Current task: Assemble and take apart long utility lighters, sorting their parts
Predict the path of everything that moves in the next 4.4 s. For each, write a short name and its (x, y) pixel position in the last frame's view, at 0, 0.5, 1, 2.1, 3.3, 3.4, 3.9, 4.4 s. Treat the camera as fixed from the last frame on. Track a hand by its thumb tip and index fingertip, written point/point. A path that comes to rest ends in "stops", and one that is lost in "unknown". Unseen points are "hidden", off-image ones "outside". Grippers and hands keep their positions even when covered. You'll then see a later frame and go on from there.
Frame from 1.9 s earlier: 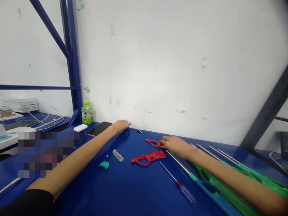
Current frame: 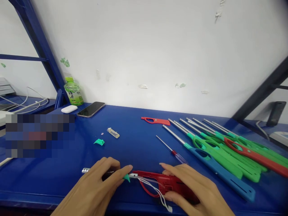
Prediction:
left hand: (111, 180)/(131, 167) (102, 183)/(134, 167) (104, 182)/(135, 166) (106, 181)/(134, 166) (107, 179)/(136, 165) (107, 180)/(136, 165) (106, 181)/(135, 166) (110, 178)/(136, 164)
right hand: (168, 190)/(163, 166) (164, 191)/(160, 174) (164, 211)/(167, 192) (177, 185)/(172, 186) (164, 175)/(162, 189) (162, 177)/(163, 190) (165, 174)/(163, 184) (165, 177)/(165, 178)

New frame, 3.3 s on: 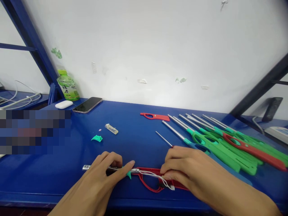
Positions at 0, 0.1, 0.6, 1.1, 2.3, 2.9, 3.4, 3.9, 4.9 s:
metal nozzle tube with green collar and wires: (124, 170) (124, 170) (123, 170) (124, 170) (124, 171) (126, 170) (126, 170) (113, 169) (114, 168)
green plastic trigger: (97, 138) (97, 138) (97, 138) (97, 138) (97, 138) (97, 138) (110, 147) (155, 181) (157, 180)
left hand: (106, 176)/(135, 161) (105, 177)/(135, 162) (104, 178)/(135, 162) (109, 175)/(135, 161) (107, 176)/(133, 161) (96, 141)/(100, 128) (98, 152)/(111, 138) (137, 181)/(153, 169) (137, 179)/(153, 173)
right hand: (164, 171)/(162, 185) (162, 173)/(163, 186) (164, 169)/(163, 180) (165, 173)/(165, 174) (176, 180)/(168, 178) (174, 181)/(168, 180) (173, 181)/(167, 182) (172, 180)/(168, 181) (175, 180)/(169, 183)

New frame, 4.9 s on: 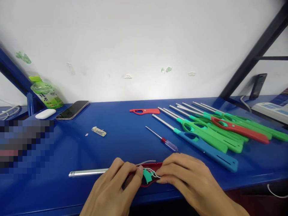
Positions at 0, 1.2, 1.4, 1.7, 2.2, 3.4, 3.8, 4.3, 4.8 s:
metal nozzle tube with green collar and wires: (104, 172) (99, 170) (100, 169) (100, 170) (116, 171) (99, 173) (103, 173) stops
left hand: (127, 178)/(143, 169) (135, 177)/(145, 167) (136, 181)/(144, 166) (128, 172)/(144, 167) (125, 171)/(141, 158) (141, 177)/(148, 168) (140, 178)/(147, 171) (139, 176)/(147, 171) (131, 177)/(148, 169)

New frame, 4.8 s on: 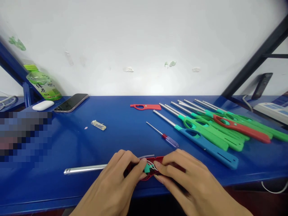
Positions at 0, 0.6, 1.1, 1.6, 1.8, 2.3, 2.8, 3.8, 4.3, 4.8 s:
metal nozzle tube with green collar and wires: (103, 167) (101, 169) (94, 173) (90, 176) (90, 175) (90, 174) (115, 168) (114, 161) (116, 159) (113, 160)
left hand: (131, 171)/(148, 164) (142, 165)/(148, 172) (130, 164)/(149, 164) (133, 162)/(147, 152) (135, 160)/(145, 152) (136, 162)/(147, 154) (114, 167)/(124, 162) (101, 163)/(119, 166) (110, 158)/(123, 145) (85, 126)/(91, 121)
right hand: (162, 174)/(156, 174) (159, 169)/(155, 172) (162, 170)/(158, 164) (152, 154)/(148, 159) (153, 155)/(149, 160) (154, 155)/(149, 160) (154, 157)/(149, 161) (155, 154)/(149, 158) (162, 142)/(154, 140) (149, 111)/(147, 106)

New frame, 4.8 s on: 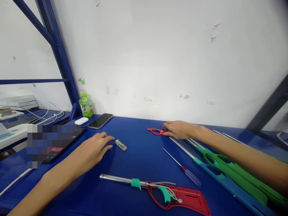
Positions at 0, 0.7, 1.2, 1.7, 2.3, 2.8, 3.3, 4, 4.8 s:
clear lighter fuel tank: (121, 145) (125, 136) (141, 127) (166, 141) (200, 180) (191, 195) (191, 194) (194, 204) (196, 180)
tiny white plastic clip: hidden hidden hidden hidden (121, 146) (176, 180) (178, 182) (177, 188) hidden
smooth red lighter cover: (161, 132) (155, 133) stops
left hand: (112, 143)/(115, 139) (121, 135)/(123, 136) (135, 127)/(136, 121) (114, 143)/(113, 140) (129, 138)/(127, 141) (170, 177)/(173, 184) (167, 180)/(175, 185) (163, 186)/outside (170, 177)/(176, 186)
right hand: (165, 136)/(164, 130) (157, 139)/(154, 133) (139, 136)/(139, 130) (169, 144)/(168, 146) (199, 189)/(188, 172) (192, 202)/(182, 180) (191, 201)/(183, 178) outside/(183, 192) (198, 185)/(187, 175)

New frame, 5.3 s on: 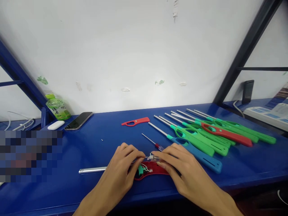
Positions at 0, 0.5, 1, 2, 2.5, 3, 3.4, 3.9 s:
left hand: (141, 156)/(147, 160) (140, 156)/(148, 160) (139, 156)/(148, 161) (141, 158)/(148, 162) (142, 158)/(148, 161) (141, 157)/(147, 163) (144, 157)/(148, 163) (144, 172)/(145, 162)

